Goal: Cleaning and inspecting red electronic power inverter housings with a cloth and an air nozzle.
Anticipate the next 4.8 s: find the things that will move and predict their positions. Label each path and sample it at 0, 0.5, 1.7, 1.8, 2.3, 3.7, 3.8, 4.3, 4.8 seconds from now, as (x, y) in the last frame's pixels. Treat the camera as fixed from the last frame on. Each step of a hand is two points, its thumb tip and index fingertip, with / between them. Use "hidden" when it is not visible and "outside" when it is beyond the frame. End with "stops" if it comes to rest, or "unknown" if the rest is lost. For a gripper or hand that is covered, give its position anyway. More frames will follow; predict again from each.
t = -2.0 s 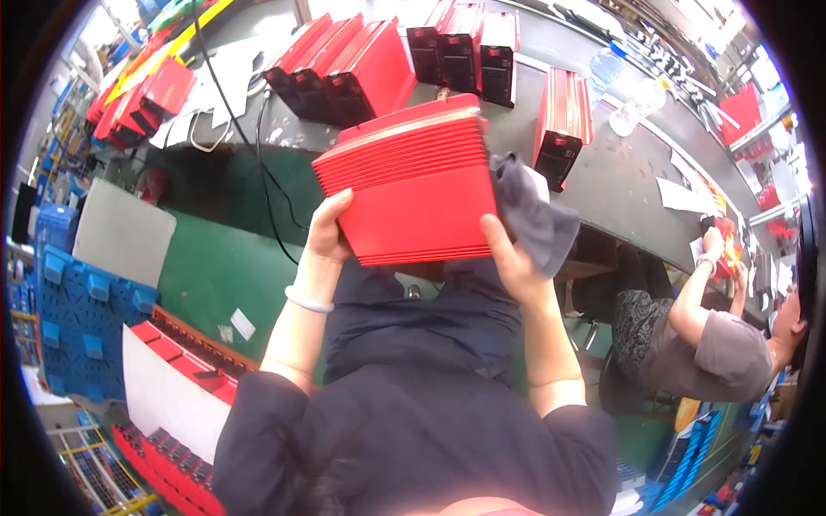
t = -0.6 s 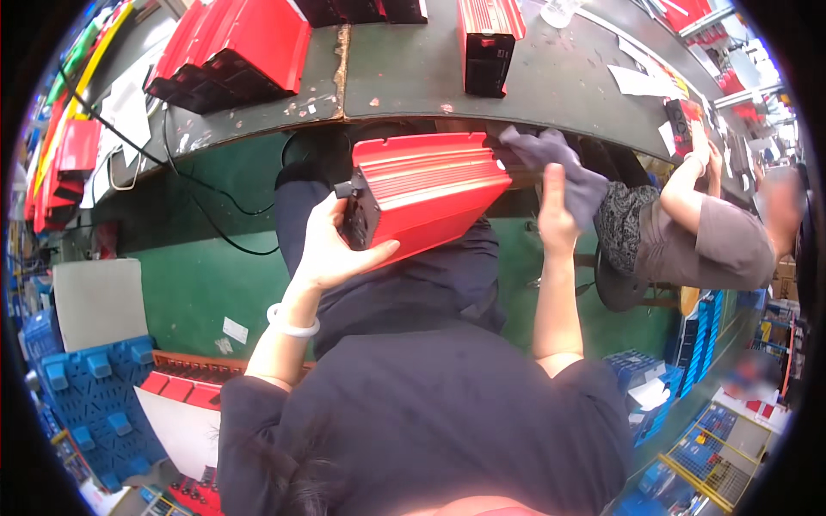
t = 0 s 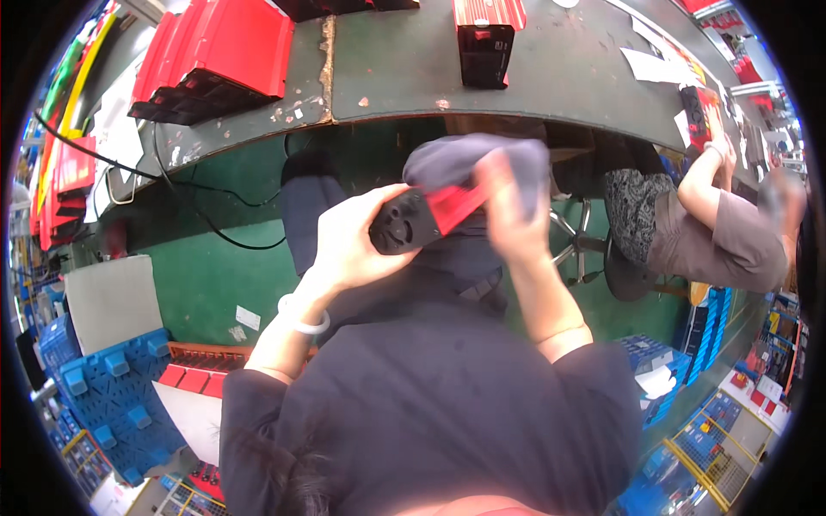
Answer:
red power inverter: (429, 214) (467, 178) (621, 59) stops
red power inverter: (488, 36) (488, 36) (488, 36) (488, 36) (492, 46) (356, 122) (366, 128) (376, 143) (360, 129)
gray cloth: (478, 165) (526, 166) (622, 111) (587, 61) (580, 61) (496, 39) (455, 31) (422, 97) (507, 46)
left hand: (405, 243)/(397, 193) (422, 235)/(413, 175) (594, 50)/(577, 42) (566, 77)/(564, 67) (440, 77)/(405, 16) (323, 149)/(304, 102) (332, 157)/(307, 112) (360, 174)/(325, 113) (335, 163)/(300, 110)
right hand: (494, 174)/(490, 152) (512, 157)/(518, 160) (648, 110)/(642, 94) (580, 44)/(572, 42) (556, 44)/(547, 47) (525, 48)/(514, 30) (483, 49)/(464, 31) (434, 92)/(423, 78) (520, 32)/(515, 20)

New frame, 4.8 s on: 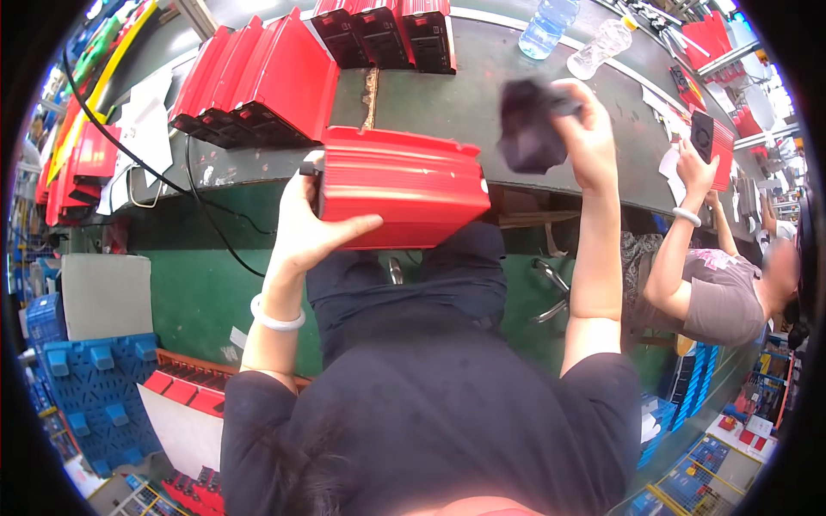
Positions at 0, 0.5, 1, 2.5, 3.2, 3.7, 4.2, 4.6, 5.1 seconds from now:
red power inverter: (400, 188) (409, 148) (401, 131) (388, 129) (380, 134) (257, 287) (257, 319) (235, 320) (213, 322)
gray cloth: (532, 125) (558, 153) (416, 226) (491, 101) (559, 125) (220, 167) (212, 160) (206, 154) (198, 145)
black air nozzle gun with hose: hidden hidden hidden hidden hidden hidden hidden (225, 109) (175, 110)
left hand: (376, 217)/(347, 161) (350, 144)/(379, 143) (338, 132)/(371, 137) (315, 129)/(359, 119) (297, 149)/(342, 135) (212, 335)/(221, 307) (220, 365)/(225, 335) (205, 367)/(208, 339) (195, 367)/(199, 337)
right hand: (545, 114)/(541, 102) (539, 163)/(548, 150) (446, 245)/(441, 237) (507, 131)/(504, 101) (609, 113)/(599, 98) (187, 142)/(180, 139) (197, 95)/(220, 78) (191, 89)/(203, 84) (156, 87)/(163, 92)

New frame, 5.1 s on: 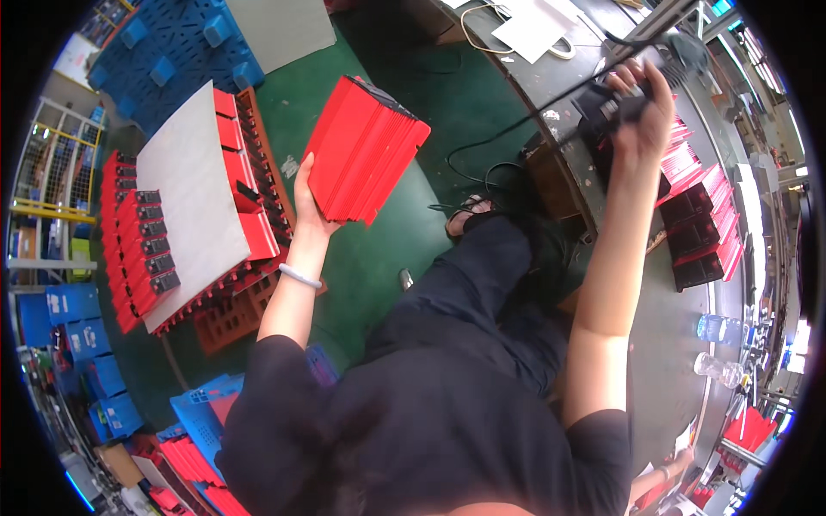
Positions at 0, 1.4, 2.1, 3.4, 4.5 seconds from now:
red power inverter: (364, 150) (353, 163) (343, 167) (349, 185) (368, 196)
black air nozzle gun with hose: (635, 88) (461, 220) (448, 218) (455, 231) (524, 279)
left hand: (312, 150)/(347, 142) (307, 159)/(336, 159) (298, 162)/(323, 162) (318, 180)/(321, 174) (347, 208)/(343, 172)
right hand: (655, 67)/(650, 74) (466, 255)/(480, 253) (455, 246)/(472, 241) (452, 271)/(466, 271) (522, 314)/(517, 298)

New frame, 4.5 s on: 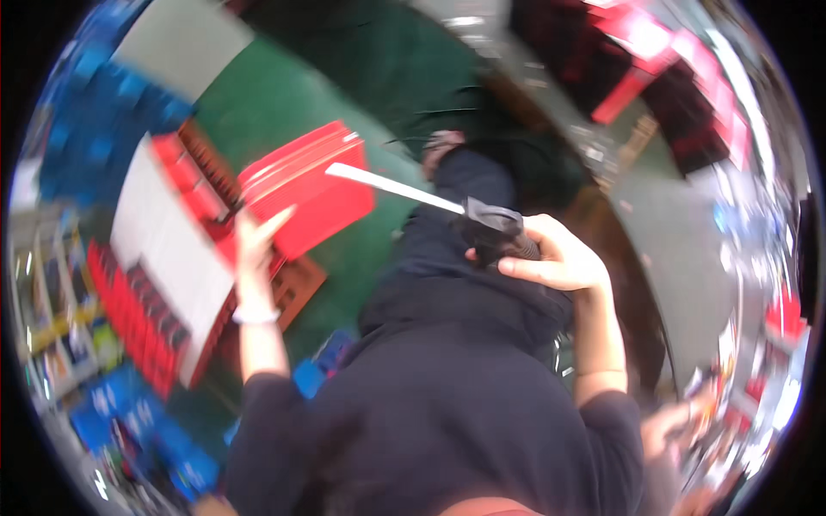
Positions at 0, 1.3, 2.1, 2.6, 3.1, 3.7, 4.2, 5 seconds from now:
red power inverter: (307, 188) (609, 225) (648, 274) (659, 288) (669, 276) (575, 271) (631, 260) (596, 316)
gray cloth: hidden (698, 257) (642, 362) (649, 366) (655, 370) (647, 370) hidden hidden
black air nozzle gun with hose: (490, 222) hidden (709, 230) stops
left hand: (291, 210)/(273, 176) (585, 240)/(597, 168) (624, 197)/(636, 202) (670, 233)/(665, 227) (649, 176)/(663, 201) (574, 193)/(600, 217) (574, 199)/(587, 191) (600, 328)/(624, 277)
right hand: (501, 263)/(492, 243) (682, 275)/(713, 262) (670, 351)/(663, 322) (640, 343)/(656, 324) (643, 365)/(681, 335) (637, 368)/(652, 364) (631, 349)/(652, 308) (631, 333)/(629, 283)

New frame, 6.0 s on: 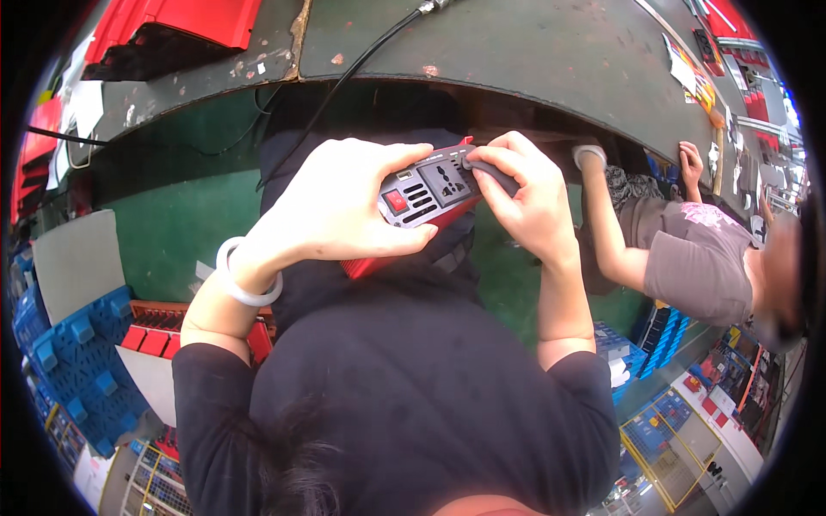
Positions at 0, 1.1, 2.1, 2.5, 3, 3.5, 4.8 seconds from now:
red power inverter: (423, 204) (418, 211) (409, 207) (390, 215) (400, 206) (404, 199) (400, 209)
gray cloth: (493, 174) (470, 171) (493, 199) (415, 211) (481, 163) (471, 158) (423, 194)
left hand: (417, 226)/(424, 146) (412, 232)/(423, 157) (400, 247)/(421, 153) (403, 242)/(419, 163) (393, 223)/(413, 145) (411, 211)/(413, 128) (403, 221)/(404, 141)
right hand: (483, 173)/(479, 156) (484, 180)/(471, 163) (476, 202)/(472, 181) (425, 219)/(419, 202) (457, 184)/(452, 118) (455, 186)/(448, 128) (448, 193)/(420, 190)

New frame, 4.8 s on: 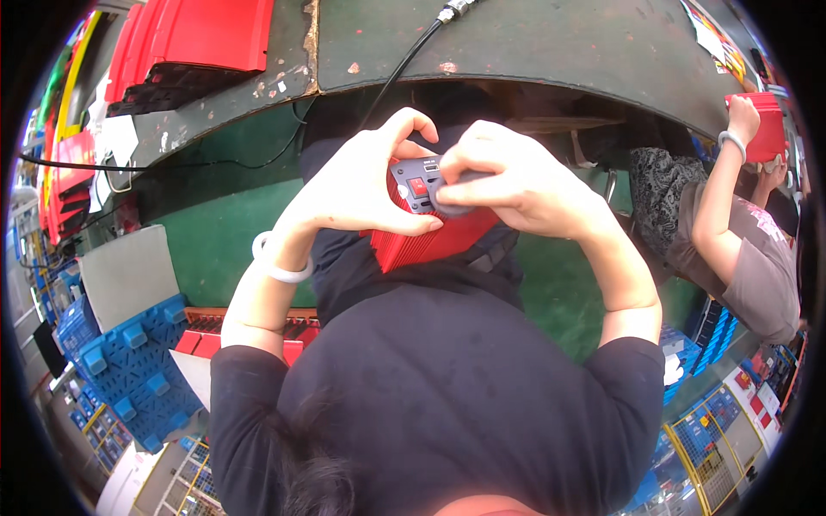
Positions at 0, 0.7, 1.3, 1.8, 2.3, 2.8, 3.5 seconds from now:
right hand: (481, 193)/(450, 193) (483, 206)/(445, 196) (475, 190)/(445, 181) (481, 188)/(448, 184) (472, 178)/(443, 169) (483, 190)/(458, 183) (460, 200)/(439, 187)

